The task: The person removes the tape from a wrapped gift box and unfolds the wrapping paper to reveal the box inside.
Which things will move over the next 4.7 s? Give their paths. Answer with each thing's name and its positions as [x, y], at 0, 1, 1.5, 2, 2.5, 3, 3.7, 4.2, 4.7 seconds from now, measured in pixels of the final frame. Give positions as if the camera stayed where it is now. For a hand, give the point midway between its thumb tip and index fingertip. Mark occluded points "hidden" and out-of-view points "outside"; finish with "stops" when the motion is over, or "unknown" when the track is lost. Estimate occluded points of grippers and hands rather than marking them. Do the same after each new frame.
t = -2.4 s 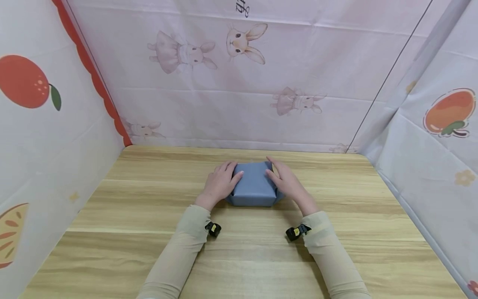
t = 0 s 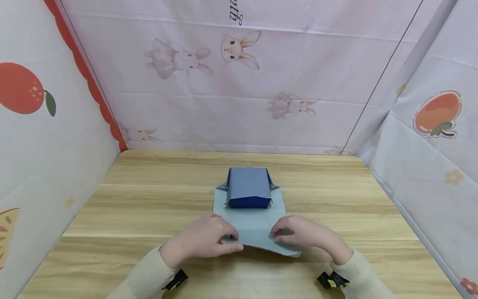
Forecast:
left hand: [238, 243] [242, 243] [231, 237] [227, 231] [217, 227] [217, 225] [227, 192] [229, 189] [231, 181]
right hand: [269, 238] [252, 243] [270, 236] [273, 231] unknown

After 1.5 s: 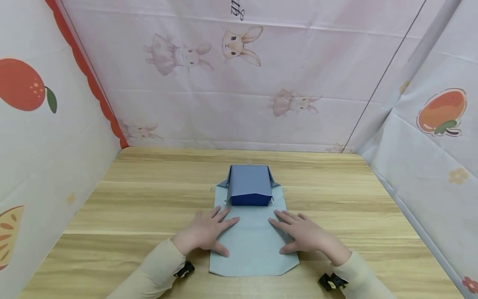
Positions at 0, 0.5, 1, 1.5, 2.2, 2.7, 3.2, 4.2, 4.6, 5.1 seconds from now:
left hand: [232, 235] [228, 229] [218, 225] [218, 223] [228, 190] [230, 187] [232, 179] [229, 147] [224, 160] [225, 170]

